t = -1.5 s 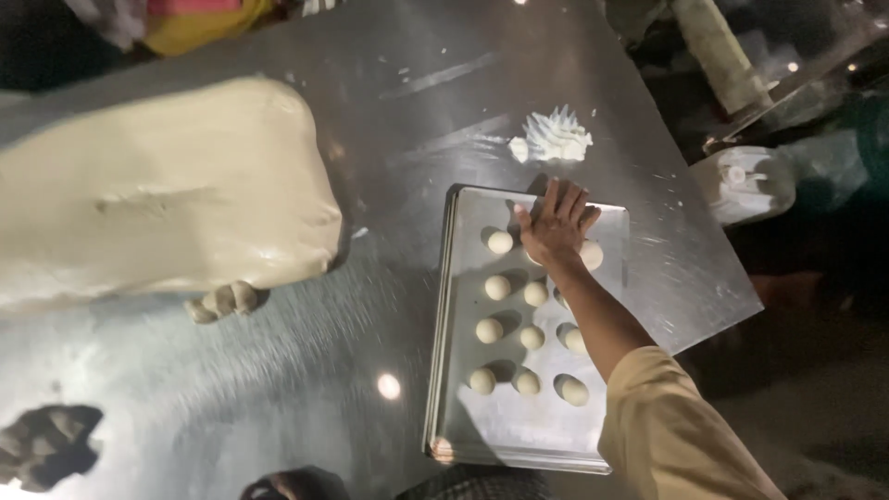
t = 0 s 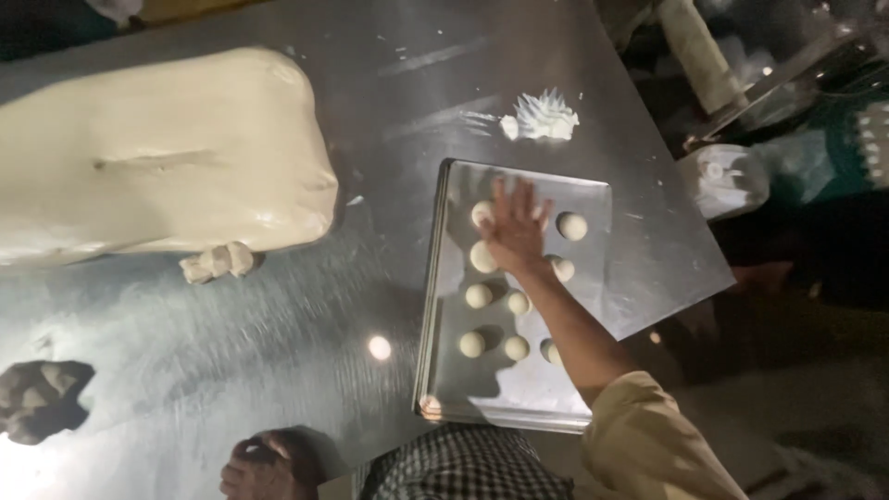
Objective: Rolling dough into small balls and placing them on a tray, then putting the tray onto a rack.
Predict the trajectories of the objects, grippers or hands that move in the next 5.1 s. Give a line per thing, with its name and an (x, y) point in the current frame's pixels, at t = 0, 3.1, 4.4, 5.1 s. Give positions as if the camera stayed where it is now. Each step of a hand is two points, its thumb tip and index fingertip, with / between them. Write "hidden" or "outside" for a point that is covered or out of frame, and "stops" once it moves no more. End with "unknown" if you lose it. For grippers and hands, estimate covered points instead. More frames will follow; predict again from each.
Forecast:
metal baking tray with dough balls: (517, 294) (517, 294) (504, 283) (469, 345)
left hand: (267, 438)/(253, 453) outside (412, 364)/(407, 346) (326, 386)/(354, 334)
right hand: (470, 217)/(495, 176) (477, 291)/(503, 252) (571, 380)/(576, 374) (475, 499)/(500, 455)

